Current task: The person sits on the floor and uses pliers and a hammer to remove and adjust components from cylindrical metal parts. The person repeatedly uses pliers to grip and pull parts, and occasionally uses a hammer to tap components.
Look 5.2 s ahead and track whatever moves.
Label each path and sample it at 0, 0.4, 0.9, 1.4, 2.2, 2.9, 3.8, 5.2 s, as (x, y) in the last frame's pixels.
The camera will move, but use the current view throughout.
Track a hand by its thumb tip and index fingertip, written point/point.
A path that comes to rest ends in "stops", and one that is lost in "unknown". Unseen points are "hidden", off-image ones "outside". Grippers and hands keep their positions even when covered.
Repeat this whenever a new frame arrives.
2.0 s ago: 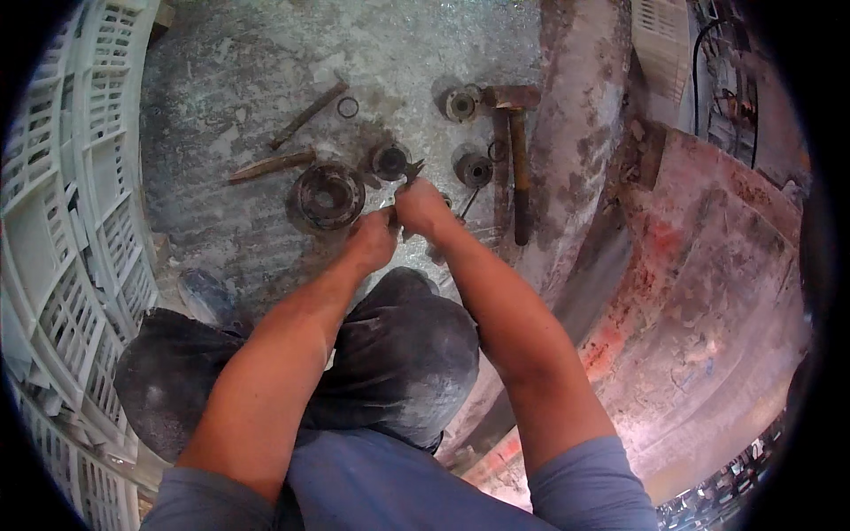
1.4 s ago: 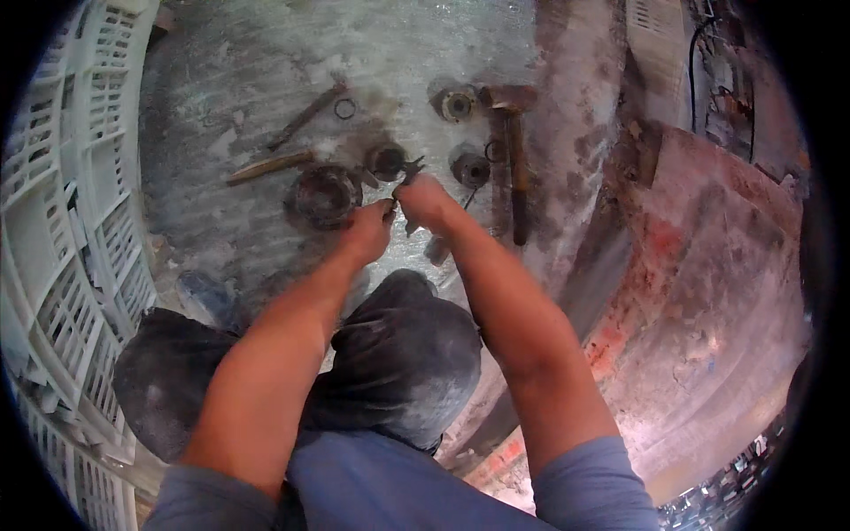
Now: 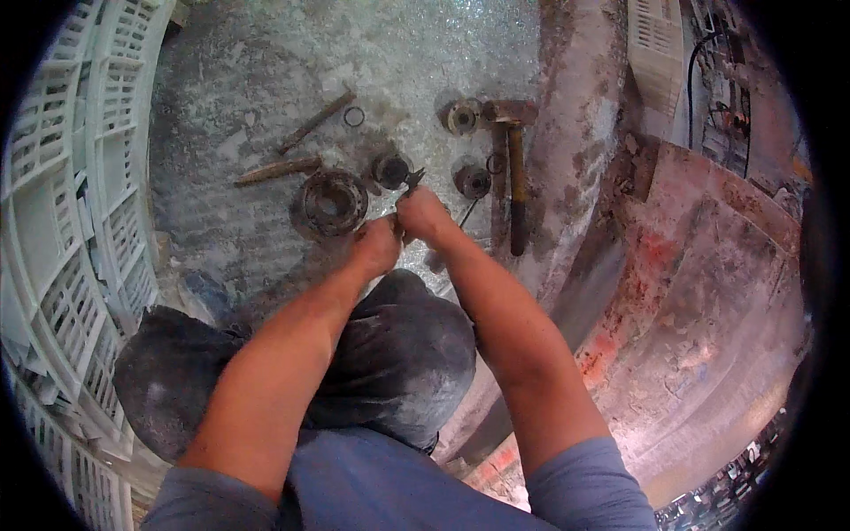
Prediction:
metal snap-ring pliers: (409, 190) (409, 190) (410, 190) (411, 191) (410, 191) (406, 188) (389, 188) (419, 211)
left hand: (396, 232)/(397, 229) (396, 229)/(400, 228) (396, 228)/(399, 225) (399, 233)/(402, 232) (394, 229)/(398, 223) (383, 221)/(382, 204) (364, 194)/(364, 168) (394, 249)/(396, 230)
right hand: (403, 221)/(407, 215) (396, 217)/(400, 217) (398, 221)/(406, 218) (400, 224)/(406, 217) (399, 220)/(404, 217) (407, 223)/(408, 216) (379, 204)/(375, 205) (412, 229)/(404, 228)

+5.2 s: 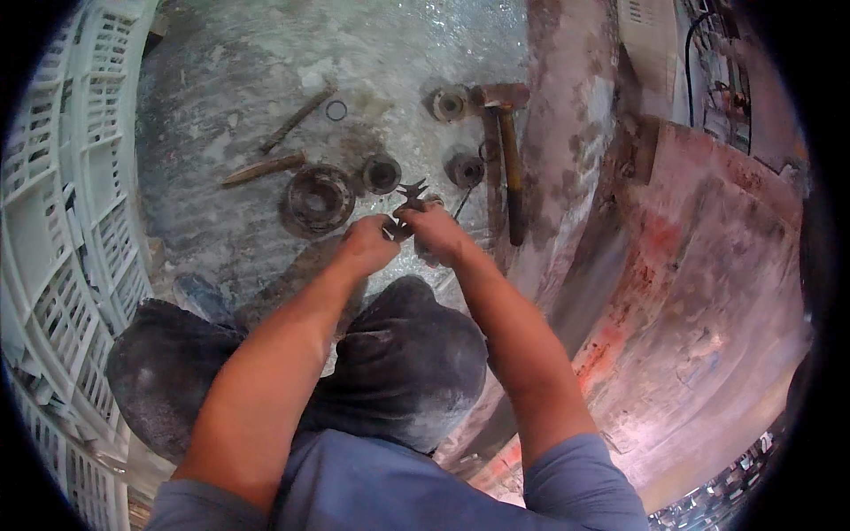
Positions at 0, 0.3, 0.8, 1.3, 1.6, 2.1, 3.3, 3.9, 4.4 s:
metal snap-ring pliers: (410, 202) (402, 200) (392, 190) stops
left hand: (387, 243)/(388, 223) (374, 238)/(376, 220) (372, 227)/(372, 218) (372, 231)/(372, 222) (357, 227)/(365, 217) (353, 221)/(357, 224) (342, 222)/(351, 210) (370, 239)/(366, 228) (345, 225)/(351, 215)
right hand: (403, 221)/(395, 220) (396, 213)/(388, 208) (384, 199)/(381, 201) (385, 199)/(384, 206) (382, 197)/(381, 204) (380, 201)/(382, 207) (373, 193)/(370, 203) stops

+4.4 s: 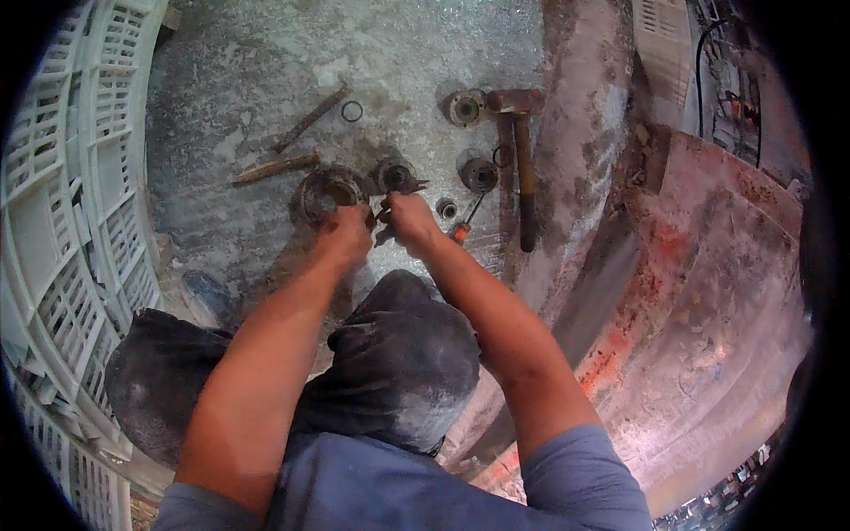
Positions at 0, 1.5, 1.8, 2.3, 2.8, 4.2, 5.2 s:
left hand: (357, 227)/(363, 217) (364, 218)/(363, 228) (366, 223)/(363, 226) (366, 225)/(368, 224) (368, 229)/(369, 232) (362, 218)/(362, 227) (363, 210)/(362, 223)

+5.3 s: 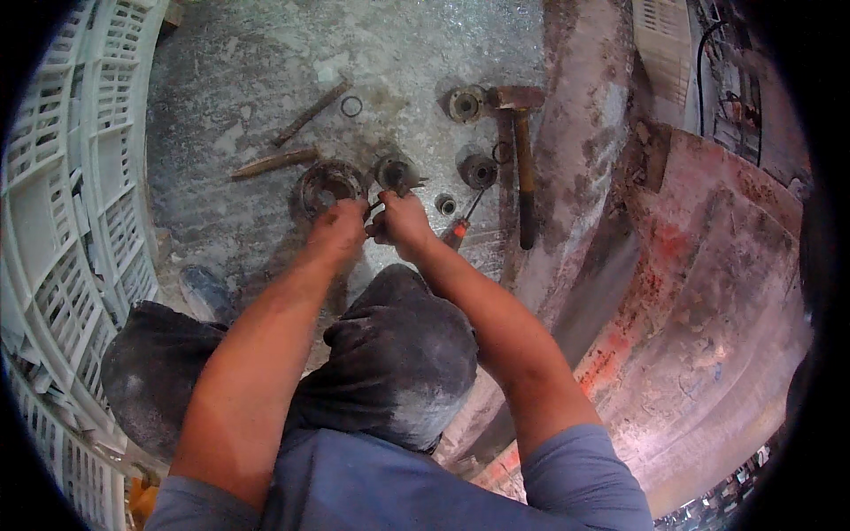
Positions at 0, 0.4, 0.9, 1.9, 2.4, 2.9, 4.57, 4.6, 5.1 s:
metal snap-ring pliers: (400, 192) (404, 192) (412, 200) (415, 214) (410, 211) (410, 206) (456, 272) (455, 267) (493, 269)
cylindrical metal bearing hub: (394, 174) (394, 174) (394, 174) (394, 174) (394, 174) (394, 174) (394, 174) (394, 174) (404, 142)
left hand: (360, 205)/(361, 220) (363, 200)/(358, 216) (357, 213)/(357, 220) (361, 215)/(361, 222) (358, 213)/(355, 219) (354, 201)/(350, 215) (374, 195)/(386, 152) (374, 196)/(386, 151) (383, 162)/(409, 106)
right hand: (380, 198)/(376, 205) (382, 197)/(376, 203) (389, 191)/(387, 202) (372, 203)/(373, 218) (370, 200)/(373, 214) (372, 192)/(375, 210) (403, 251)/(402, 260) (404, 250)/(403, 258) (404, 248)/(419, 242)

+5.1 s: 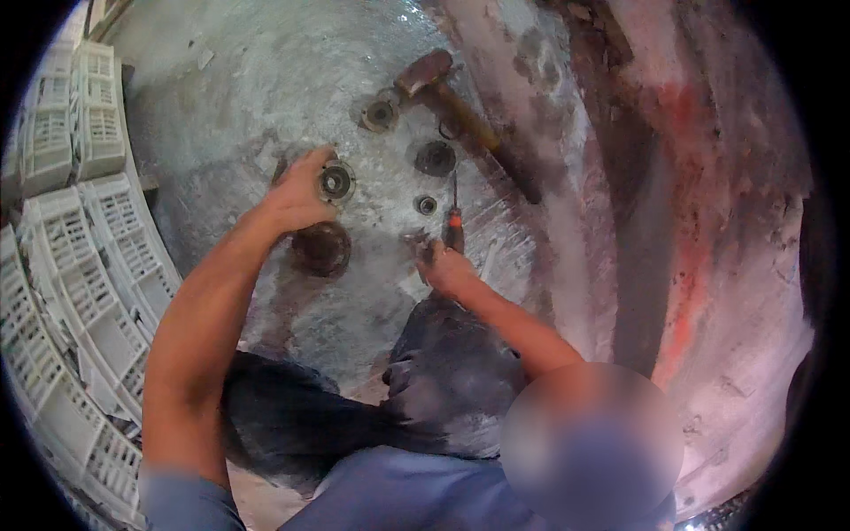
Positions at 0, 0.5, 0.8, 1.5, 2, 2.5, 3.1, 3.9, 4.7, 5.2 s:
red and black handled screwdriver: (454, 212) (476, 212) (454, 235) (387, 216) (387, 211) (384, 211) (383, 220) (387, 215) (389, 219) (392, 212)
cylindrical metal bearing hub: (335, 181) (326, 188) (334, 195) (344, 196) (344, 196) (344, 198) (343, 196) (344, 197) (337, 199) (329, 200)
left hand: (328, 206)/(327, 149) (319, 213)/(320, 162) (328, 217)/(329, 173) (345, 222)/(336, 181) (349, 220)/(338, 181) (348, 222)/(338, 182) (350, 220)/(334, 180) (353, 220)/(336, 180) (338, 220)/(328, 173) (334, 222)/(321, 171)
right hand: (416, 261)/(435, 248) (463, 232)/(484, 212) (453, 241)/(451, 232) (394, 231)/(395, 219) (395, 226)/(393, 216) (390, 225)/(390, 219) (385, 227)/(385, 223) (392, 233)/(392, 217) (398, 235)/(398, 223) (413, 231)/(404, 212)

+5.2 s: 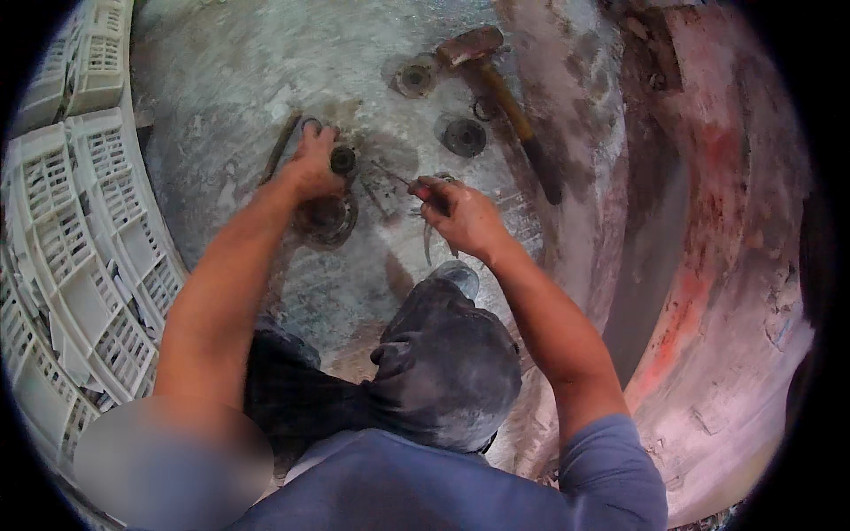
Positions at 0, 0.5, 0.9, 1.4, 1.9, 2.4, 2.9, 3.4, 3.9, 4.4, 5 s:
red and black handled screwdriver: (414, 187) (411, 195) (412, 188) (398, 180) (396, 173) (405, 181) (401, 205) (407, 183) (404, 167) (405, 187) (403, 202)
cylindrical metal bearing hub: (341, 161) (362, 166) (362, 171) (366, 171) (370, 170) (372, 173) (366, 169) (369, 169) (371, 171) (374, 174) (366, 171)
left hand: (342, 185)/(337, 129) (350, 188)/(360, 144) (361, 202)/(340, 151) (363, 195)/(349, 153) (368, 194)/(352, 155) (373, 199)/(356, 157) (367, 194)/(350, 154) (370, 194)/(351, 152) (369, 194)/(355, 154) (376, 199)/(358, 158) (368, 195)/(353, 158)
right hand: (430, 210)/(423, 188) (431, 223)/(424, 196) (433, 214)/(421, 192) (423, 190)/(410, 181) (420, 179)/(408, 175) (430, 195)/(417, 185) (413, 227)/(407, 205) (421, 195)/(419, 183) (422, 171)/(413, 166) (423, 200)/(407, 184) (413, 221)/(405, 196)

